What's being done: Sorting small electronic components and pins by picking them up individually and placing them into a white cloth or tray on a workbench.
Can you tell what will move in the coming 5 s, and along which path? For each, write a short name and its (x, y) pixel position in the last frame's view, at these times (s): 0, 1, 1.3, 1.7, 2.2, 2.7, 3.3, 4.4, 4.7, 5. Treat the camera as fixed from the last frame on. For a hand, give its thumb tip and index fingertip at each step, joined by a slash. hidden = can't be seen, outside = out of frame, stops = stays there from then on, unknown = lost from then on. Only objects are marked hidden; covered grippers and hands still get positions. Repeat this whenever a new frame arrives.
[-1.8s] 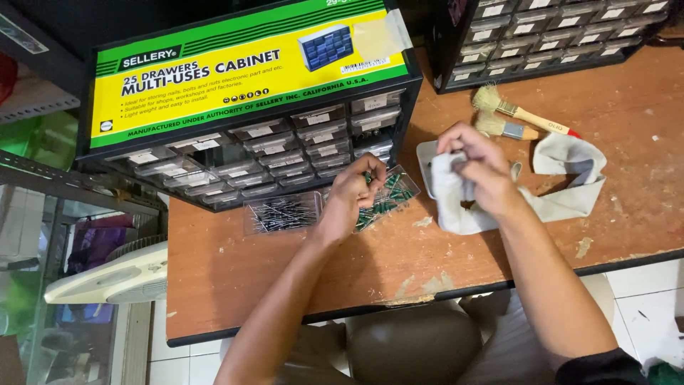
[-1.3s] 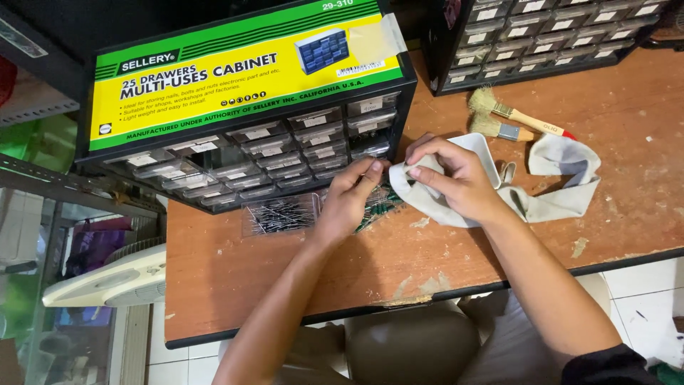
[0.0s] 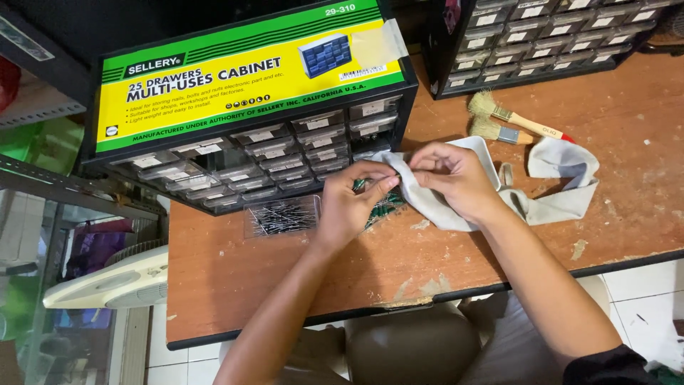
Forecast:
left hand: (401, 177)/(396, 165) (394, 179)/(395, 181) (397, 181)/(394, 179) (395, 188)/(393, 189) (372, 194)/(401, 174) (367, 192)/(379, 176) (399, 179)/(403, 179) (391, 177)/(388, 179) (393, 179)/(390, 183) (396, 183)/(391, 183)

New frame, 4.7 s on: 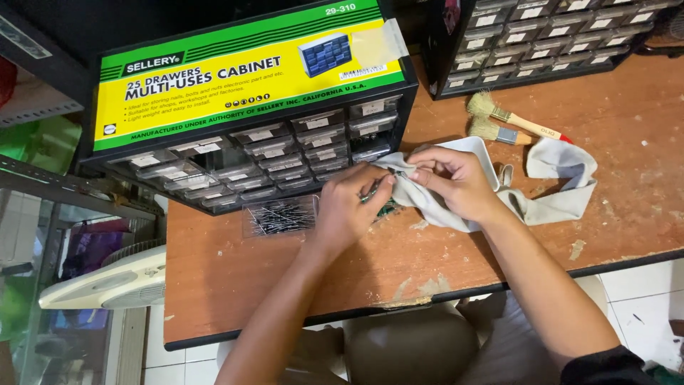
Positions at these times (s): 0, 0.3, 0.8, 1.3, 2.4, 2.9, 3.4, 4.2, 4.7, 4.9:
white cloth strip: (447, 216) (445, 217) (445, 220) (444, 221) (447, 216) (457, 210) (461, 216) (497, 205) (493, 214) (493, 211)
small green capacitor: (397, 172) (392, 174) hidden hidden hidden (395, 174) (401, 184) (410, 181) hidden hidden
left hand: (392, 179)/(388, 183) (394, 183)/(389, 183) (397, 184)/(393, 186) (397, 187)/(391, 187) (403, 185)/(393, 175) (397, 183)/(390, 178) (401, 189)/(394, 184) (405, 189)/(399, 183) (388, 191)/(398, 178) (375, 187)/(398, 181)
right hand: (413, 177)/(406, 164) (408, 182)/(404, 166) (403, 185)/(398, 169) (397, 187)/(395, 178) (409, 176)/(408, 169) (439, 149)/(441, 136) (418, 183)/(418, 181) (504, 150)/(511, 126) (453, 171)/(445, 166) (478, 150)/(467, 131)

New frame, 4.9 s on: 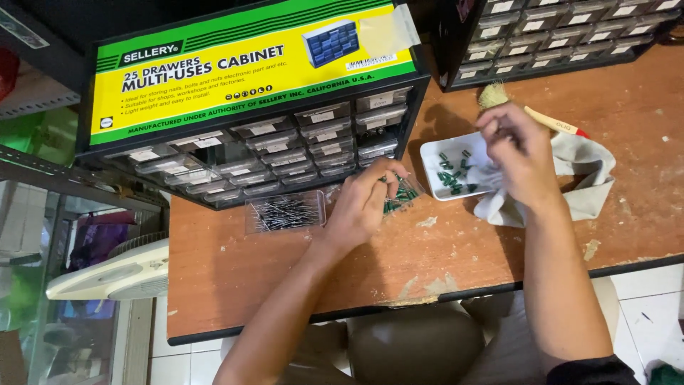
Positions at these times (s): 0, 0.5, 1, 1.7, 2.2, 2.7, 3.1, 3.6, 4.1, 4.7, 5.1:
white cloth strip: (504, 210) (457, 196) (449, 201) (457, 201) (447, 207) (447, 210) (447, 210) (453, 212) stops
small green capacitor: hidden (388, 179) (387, 178) (387, 177) (403, 175) (404, 177) (406, 173) hidden hidden (401, 179) (402, 175)
left hand: (382, 184)/(406, 177) (381, 185)/(404, 163) (393, 181)/(393, 177) (378, 185)/(393, 175) (396, 181)/(404, 168) (396, 176)/(400, 172) (403, 183)/(401, 178) stops
right hand: (491, 146)/(479, 126) (445, 150)/(446, 144) (438, 169)/(432, 139) (443, 148)/(437, 143) (428, 154)/(420, 149) (417, 175)/(414, 164) (414, 171)/(410, 161) (417, 178)/(414, 162) (409, 184)/(407, 173) (415, 183)/(412, 170) (417, 180)/(413, 164)

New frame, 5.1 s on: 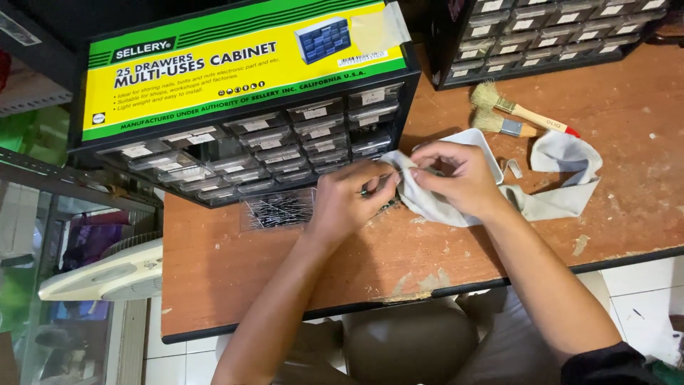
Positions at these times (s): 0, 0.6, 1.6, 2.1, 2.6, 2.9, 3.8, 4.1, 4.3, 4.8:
white cloth strip: (447, 212) (448, 209) (443, 211) (441, 213) (442, 210) (445, 207) (441, 200) (448, 197) (451, 212) (455, 213)
small green capacitor: (397, 172) hidden hidden (404, 174) (405, 168) (405, 168) (404, 165) (408, 166) (410, 166) (417, 168)
left hand: (396, 179)/(393, 177) (399, 181)/(399, 180) (398, 175)/(393, 171) (406, 177)/(397, 165) (407, 176)/(403, 160) (404, 172)/(405, 160) (403, 170)/(401, 159) (395, 170)/(395, 167) (395, 173)/(398, 167) (389, 170)/(392, 163)
right hand: (411, 178)/(407, 161) (413, 182)/(410, 171) (406, 175)/(405, 166) (410, 179)/(403, 174) (409, 171)/(410, 171) (414, 163)/(411, 162) (423, 164)/(423, 152) (432, 150)/(429, 131) (405, 177)/(400, 171) (430, 171)/(436, 179)

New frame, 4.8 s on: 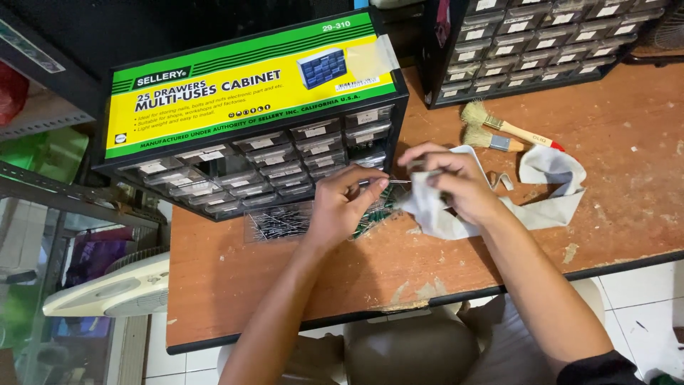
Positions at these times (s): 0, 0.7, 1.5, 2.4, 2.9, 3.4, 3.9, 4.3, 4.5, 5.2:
white cloth strip: (447, 222) (464, 222) (496, 211) (505, 215) (504, 215) (499, 214) (504, 216) (440, 202) (433, 206) (439, 214)
small green capacitor: hidden hidden (388, 190) hidden hidden (374, 173) (370, 183) (366, 191) (372, 190) (397, 185)
left hand: (383, 183)/(386, 177) (363, 190)/(383, 186) (389, 197)/(407, 189) (376, 181)/(393, 167) (373, 183)/(389, 161) (376, 183)/(385, 174) (395, 183)/(389, 179) (370, 192)/(385, 187) (385, 195)/(401, 185) (397, 187)/(392, 180)
right hand: (422, 184)/(428, 191) (434, 172)/(435, 168) (402, 180)/(402, 172) (398, 185)/(409, 177) (400, 175)/(398, 163) (419, 160)/(403, 148) (400, 185)/(402, 179) (421, 158)/(435, 151) (413, 160)/(422, 156) (419, 177)/(399, 174)

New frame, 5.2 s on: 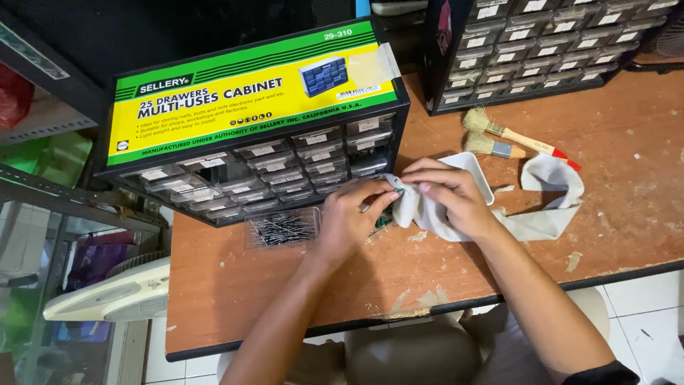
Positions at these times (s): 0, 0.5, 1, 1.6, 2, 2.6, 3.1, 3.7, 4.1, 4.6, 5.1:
white cloth strip: (440, 221) (437, 223) (436, 223) (441, 221) (458, 223) (485, 182) (450, 159) (438, 151) (430, 151) (430, 153) (437, 152)
small green capacitor: (399, 191) hidden hidden hidden hidden hidden (406, 72) (403, 49) (402, 58) (402, 54) hidden
left hand: (398, 194)/(393, 187) (396, 191)/(390, 188) (394, 189)/(389, 187) (398, 188)/(394, 188) (415, 171)/(403, 167) (436, 123)/(433, 122) (396, 78)/(392, 70) (394, 56)/(391, 49) (392, 64)/(389, 53) (386, 58)/(383, 52) (401, 59)/(401, 49)
right hand: (420, 184)/(401, 180) (401, 194)/(396, 180) (402, 196)/(394, 178) (403, 196)/(400, 180) (433, 174)/(423, 164) (453, 131)/(443, 95) (429, 61)/(423, 46) (426, 39)/(414, 28) (414, 55)/(407, 43) (418, 52)/(413, 40) (419, 44)/(422, 23)

